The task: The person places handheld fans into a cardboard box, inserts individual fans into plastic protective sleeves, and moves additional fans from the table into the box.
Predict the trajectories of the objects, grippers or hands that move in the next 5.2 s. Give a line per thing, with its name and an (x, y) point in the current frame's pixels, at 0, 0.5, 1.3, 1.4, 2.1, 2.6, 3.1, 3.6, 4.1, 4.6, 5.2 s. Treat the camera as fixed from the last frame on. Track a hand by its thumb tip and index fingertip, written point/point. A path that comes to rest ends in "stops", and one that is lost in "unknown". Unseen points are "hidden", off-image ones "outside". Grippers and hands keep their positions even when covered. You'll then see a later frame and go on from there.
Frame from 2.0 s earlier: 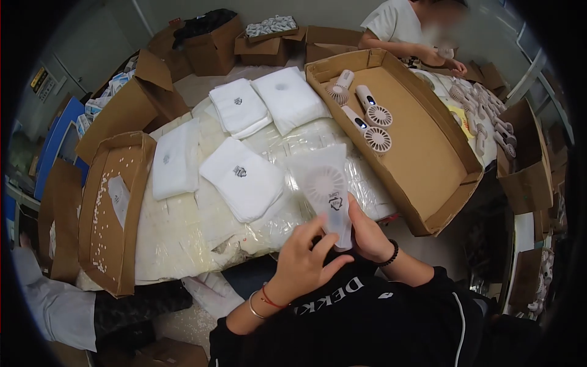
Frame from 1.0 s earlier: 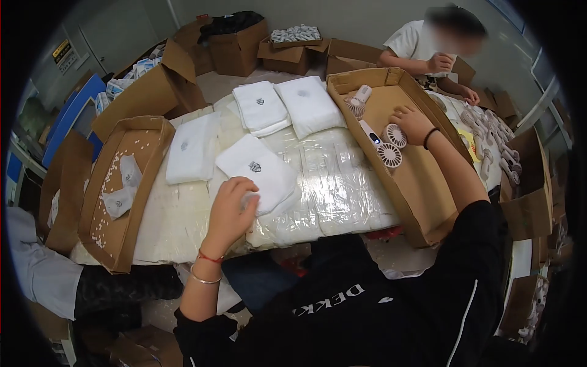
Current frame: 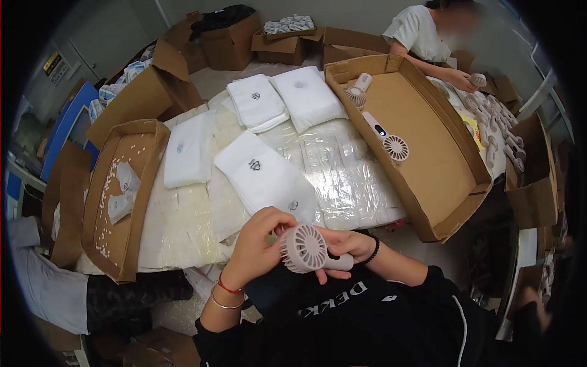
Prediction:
pale pink handheld fan: (313, 251) (325, 228) (254, 192) (156, 164) (121, 220) hidden hidden hidden hidden hidden hidden
pale pink handheld fan: (389, 140) (389, 140) (389, 140) (389, 140) (414, 136) (387, 214) (321, 235) (328, 198) (311, 194) (124, 181) (116, 196)
pale pink handheld fan: (359, 91) (359, 91) (359, 91) (359, 91) (359, 91) (359, 91) (359, 91) (359, 91) (359, 91) (359, 91) (390, 118)
translucent plastic sleeve: (288, 201) (295, 209) (254, 188) (155, 159) (121, 220) hidden hidden hidden hidden hidden hidden
translucent plastic sleeve: (254, 168) (254, 168) (254, 168) (254, 168) (255, 168) (257, 164) (282, 203) (319, 187) (308, 189) (124, 179) (116, 196)
left hand: (293, 232)/(293, 228) (317, 233)/(317, 231) (272, 230)/(265, 210) (170, 192)/(162, 173) (274, 195)/(267, 192) (270, 188)/(266, 189) (285, 232)/(283, 228) (336, 239)/(336, 232) (341, 244)/(339, 217) (131, 193)/(122, 182) (270, 194)/(264, 186)
right hand: (328, 248)/(292, 234) (335, 220)/(308, 221) (371, 269)/(349, 243) (401, 188)/(391, 174) (426, 144)/(418, 135) (392, 236)/(378, 201) (331, 230)/(307, 226) (343, 204)/(328, 187) (340, 233)/(324, 207) (386, 93)/(376, 71) (402, 134)/(403, 126)

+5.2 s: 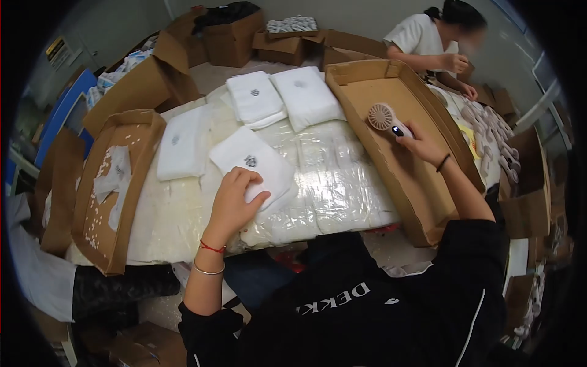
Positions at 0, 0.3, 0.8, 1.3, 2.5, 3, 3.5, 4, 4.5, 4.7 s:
pale pink handheld fan: (388, 122) (400, 180) (304, 259) (319, 232) (159, 132) hidden hidden hidden hidden hidden
translucent plastic sleeve: (251, 164) (252, 163) (284, 200) (274, 198) (166, 126) hidden hidden hidden hidden hidden
pale pink handheld fan: hidden hidden hidden hidden (493, 162) (493, 162) (479, 136) (493, 139) (462, 120) (453, 118)
left hand: (264, 191)/(258, 183) (268, 193)/(260, 189) (283, 233)/(282, 229) (289, 236)/(289, 233) (172, 151)/(161, 128) (242, 190)/(237, 168) (330, 221)/(335, 211) (375, 216)/(382, 211) (388, 217)/(392, 210) (391, 221)/(393, 211)
right hand: (399, 139)/(400, 132) (411, 209)/(410, 196) (326, 254)/(291, 236) (339, 235)/(312, 219) (357, 270)/(338, 258) (497, 180)/(498, 173) (474, 145)/(483, 147) (480, 141)/(489, 135) (466, 130)/(472, 121) (473, 125)/(467, 121)

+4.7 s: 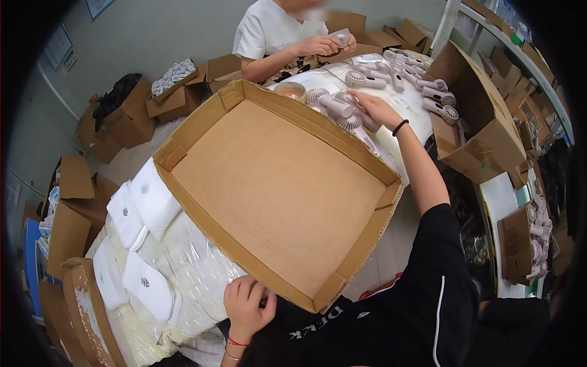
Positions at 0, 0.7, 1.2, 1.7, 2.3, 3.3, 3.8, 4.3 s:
pale pink handheld fan: (364, 81) (367, 88) (449, 180) (416, 155) (369, 101) stops
pale pink handheld fan: (441, 110) (441, 110) (441, 110) (441, 110) (444, 111) (404, 181) (406, 175) (370, 105)
right hand: (357, 97)/(349, 95) (372, 102)/(378, 89) (443, 197)/(429, 189) (431, 167)/(421, 170) (421, 102)/(423, 91) (427, 202)/(425, 204) (420, 191)/(421, 198) (390, 113)/(392, 119)

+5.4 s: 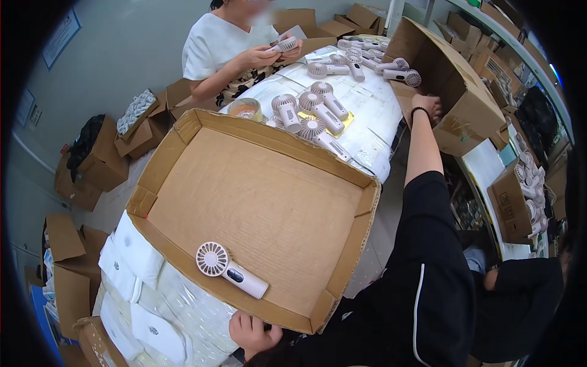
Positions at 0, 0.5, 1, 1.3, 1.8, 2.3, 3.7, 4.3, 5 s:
pale pink handheld fan: (434, 107) (434, 107) (434, 107) (434, 107) (433, 101) (385, 169) (358, 101) stops
pale pink handheld fan: (405, 77) (405, 77) (405, 77) (405, 77) (405, 77) (405, 77) (407, 81) (408, 92) (404, 163)
left hand: (276, 316)/(260, 310) (281, 319)/(260, 310) (287, 318)/(258, 309) (286, 317)/(258, 308) (281, 317)/(259, 310) (279, 317)/(259, 306) (285, 321)/(254, 307) (279, 315)/(258, 308) (277, 316)/(257, 307)
right hand: (422, 97)/(436, 100) (431, 110)/(446, 117) (440, 119)/(450, 122) (442, 117)/(447, 122) (439, 113)/(449, 112) (391, 192)/(397, 178) (387, 92)/(388, 72) (402, 100)/(409, 98) (389, 191)/(400, 179)

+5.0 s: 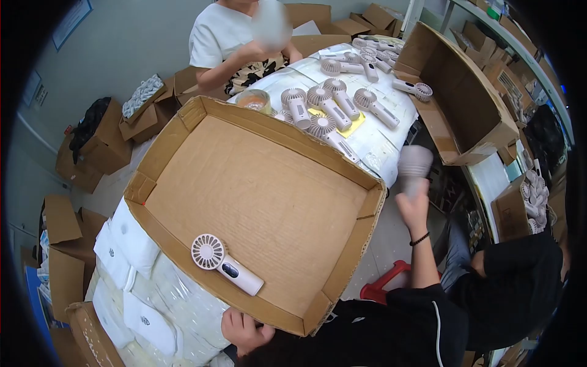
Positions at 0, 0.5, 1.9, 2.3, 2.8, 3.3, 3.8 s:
pale pink handheld fan: (414, 171) (363, 133) stops
pale pink handheld fan: (414, 89) (414, 89) (412, 182) (408, 187) (415, 148) (364, 105) (364, 108)
right hand: (395, 197)/(407, 185) (389, 123)/(388, 118) (405, 208)/(409, 190) (386, 203)/(398, 190) (398, 166)/(410, 158) (355, 136)/(374, 110) (363, 95)/(371, 82)

